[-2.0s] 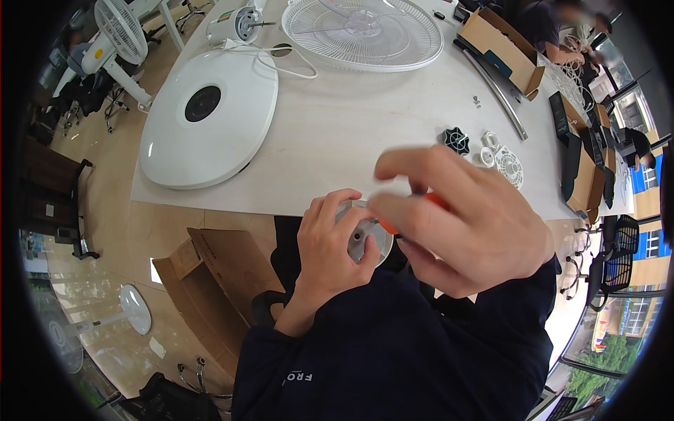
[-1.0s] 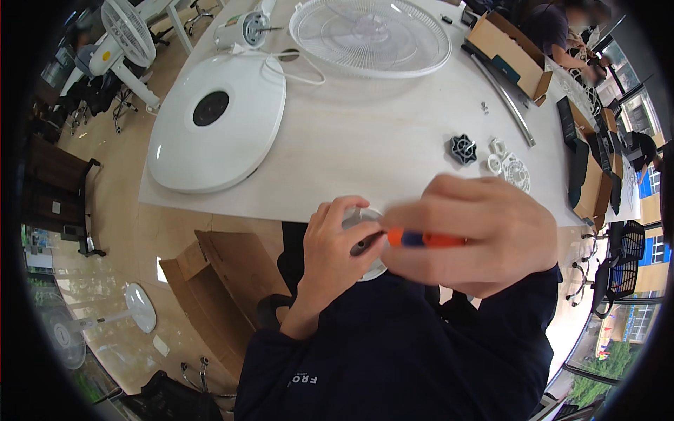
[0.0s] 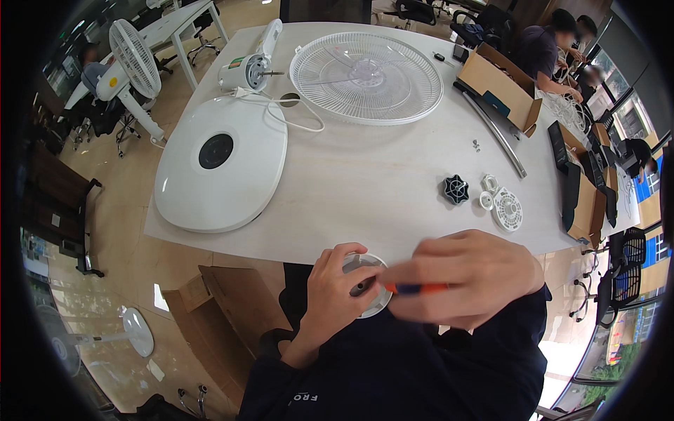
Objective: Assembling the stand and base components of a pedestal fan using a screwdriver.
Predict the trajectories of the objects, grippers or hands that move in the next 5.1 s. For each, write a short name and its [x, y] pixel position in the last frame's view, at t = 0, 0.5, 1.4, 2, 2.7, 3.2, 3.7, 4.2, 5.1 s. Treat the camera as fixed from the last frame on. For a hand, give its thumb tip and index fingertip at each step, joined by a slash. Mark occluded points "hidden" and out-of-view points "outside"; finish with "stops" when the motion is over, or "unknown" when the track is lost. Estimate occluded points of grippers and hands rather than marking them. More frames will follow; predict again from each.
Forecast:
orange and blue screwdriver: [405, 287] [403, 280] [404, 277] [408, 284] [408, 280] [396, 277] [424, 284] [408, 276] [399, 295]
right hand: [401, 325]/[403, 300] [405, 301]/[403, 289] [411, 315]/[405, 292] [406, 317]/[403, 298] [421, 293]/[412, 293] [397, 293]/[391, 273] [404, 332]/[393, 307] [401, 285]/[394, 266] [386, 313]/[378, 279]

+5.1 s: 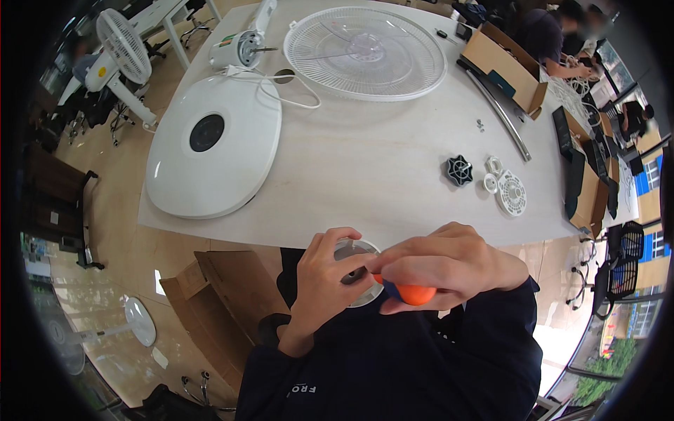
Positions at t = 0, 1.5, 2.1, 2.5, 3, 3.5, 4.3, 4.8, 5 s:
orange and blue screwdriver: [402, 288] [432, 276] [431, 254] [431, 277] [498, 284] [512, 132] [482, 124] [423, 240] [368, 269]
white fan column with round metal end plate: [355, 273] [359, 273] [356, 273] [354, 273] [350, 273] [338, 277] [345, 277] [361, 273] [358, 274]
left hand: [368, 270]/[372, 258] [353, 280]/[344, 249] [352, 282]/[345, 250] [353, 279]/[343, 247] [340, 275]/[335, 248] [327, 279]/[321, 255] [335, 280]/[327, 258] [357, 274]/[333, 241] [364, 277]/[341, 239]
right hand: [388, 306]/[379, 272] [416, 328]/[413, 267] [420, 299]/[417, 256] [403, 313]/[407, 283] [476, 321]/[494, 287] [503, 141]/[504, 140] [481, 132]/[487, 134] [406, 260]/[396, 239] [363, 279]/[349, 260]

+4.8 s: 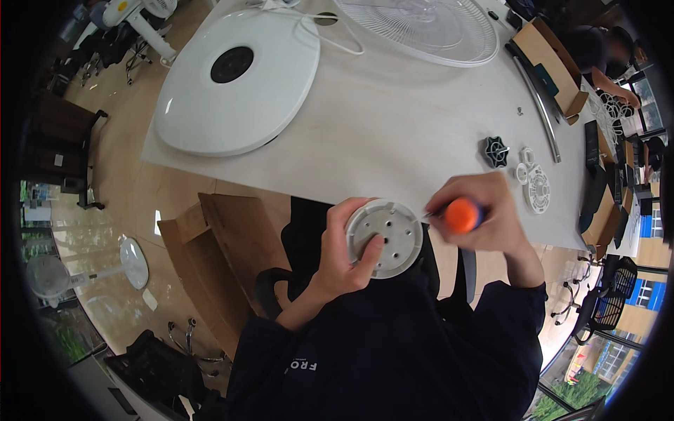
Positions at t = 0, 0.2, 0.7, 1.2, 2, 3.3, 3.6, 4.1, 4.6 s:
orange and blue screwdriver: [461, 216] [396, 236] [395, 232] [400, 229] [458, 199] [437, 210] [450, 210] [370, 221] [374, 231]
small metal screw: [425, 215] hidden hidden hidden [373, 223] hidden hidden hidden hidden
left hand: [379, 240]/[361, 199] [387, 244]/[370, 198] [389, 247]/[375, 197] [389, 245]/[371, 196] [383, 236]/[377, 214] [371, 230]/[370, 217] [367, 229]/[365, 217] [367, 226]/[360, 196] [362, 234]/[356, 205]
right hand: [439, 234]/[434, 209] [388, 247]/[378, 224] [388, 246]/[374, 224] [393, 240]/[380, 220] [436, 235]/[428, 189] [437, 243]/[415, 195] [435, 243]/[421, 200] [356, 266]/[343, 188] [343, 273]/[341, 208]

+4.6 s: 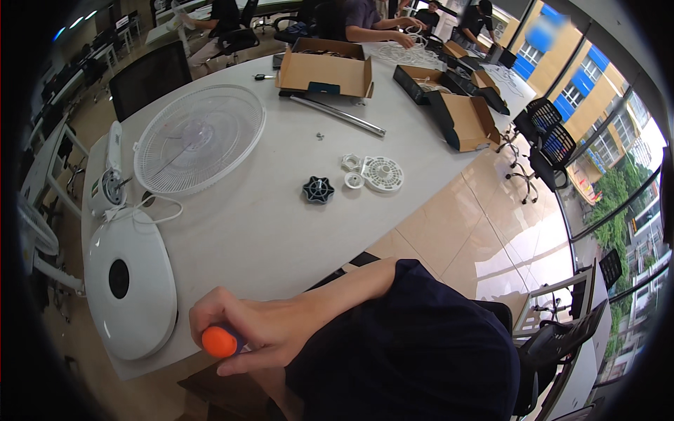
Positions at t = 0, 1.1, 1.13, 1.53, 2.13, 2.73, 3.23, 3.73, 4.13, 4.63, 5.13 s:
orange and blue screwdriver: [222, 340] [229, 336] [231, 332] [232, 339] [236, 326] [223, 337] [234, 331] [246, 343] [252, 335] [223, 341] [233, 334]
white fan column with round metal end plate: hidden [279, 325] [278, 326] [277, 327] [275, 328] [273, 329] [273, 329] [263, 338] [261, 336] [218, 360] [218, 360]
small metal screw: hidden hidden hidden hidden hidden hidden hidden hidden [221, 346] [208, 359] [213, 355]
left hand: [266, 335]/[249, 319] [276, 324]/[269, 317] [275, 324]/[268, 316] [273, 323]/[267, 316] [272, 322]/[265, 313] [272, 324]/[265, 317] [271, 324]/[264, 317] [274, 330]/[242, 319] [269, 346]/[238, 322] outside [290, 360]/[273, 364]
right hand: [228, 371]/[194, 341] [244, 358]/[211, 333] [243, 353]/[211, 326] [251, 366]/[217, 336] [257, 359]/[224, 335] [251, 359]/[229, 348] [253, 358]/[230, 345] [268, 383]/[247, 370] [256, 362]/[255, 347] [252, 360]/[220, 348] [253, 358]/[228, 342]

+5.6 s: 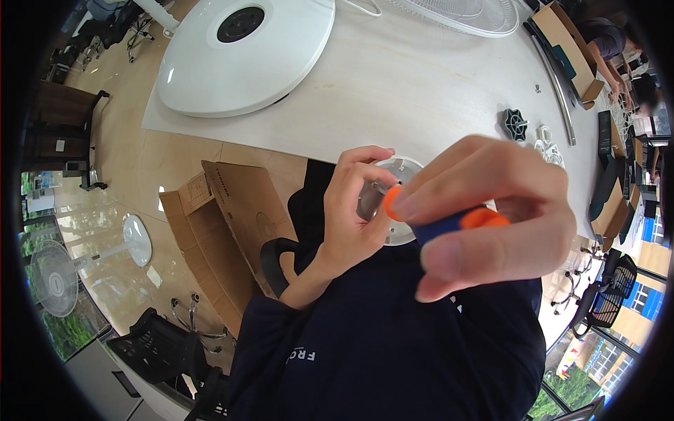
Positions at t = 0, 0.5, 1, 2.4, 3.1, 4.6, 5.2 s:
orange and blue screwdriver: [434, 219] [465, 220] [481, 224] [496, 217] [539, 94] [430, 241] [423, 236]
white fan column with round metal end plate: [392, 201] [403, 207] [407, 202] hidden [417, 199] [397, 206] [392, 203]
left hand: [391, 191]/[386, 179] [399, 193]/[396, 185] [399, 191]/[395, 182] [395, 188]/[393, 176] [379, 187]/[380, 180] [391, 176]/[392, 164] [391, 175]/[391, 160]
right hand: [430, 320]/[433, 249] [441, 287]/[455, 232] [487, 311]/[467, 258] [485, 297]/[467, 212] [534, 101]/[537, 96] [415, 245]/[411, 232] [414, 239]/[406, 226]

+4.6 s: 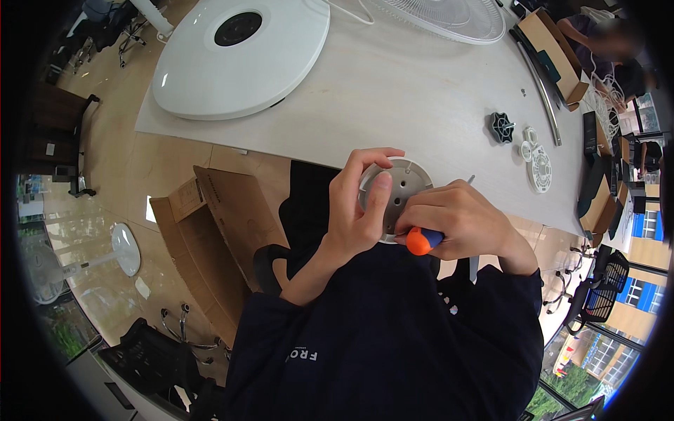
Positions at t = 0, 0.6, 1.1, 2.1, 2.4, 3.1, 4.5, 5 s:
orange and blue screwdriver: [425, 238] [418, 233] [419, 234] [489, 218] [490, 219] [491, 216] [484, 260] [490, 274]
left hand: [388, 175]/[387, 165] [387, 174]/[386, 160] [387, 174]/[384, 159] [382, 201]/[385, 178] [389, 203]/[386, 186] [386, 234]/[387, 226] [388, 228]/[383, 223] [402, 236]/[395, 226]
right hand: [411, 243]/[407, 230] [410, 238]/[402, 224] [403, 237]/[402, 222] [524, 240]/[521, 209] [521, 238]/[520, 210] [526, 237]/[519, 206] [491, 320]/[502, 253] [481, 342]/[470, 304]

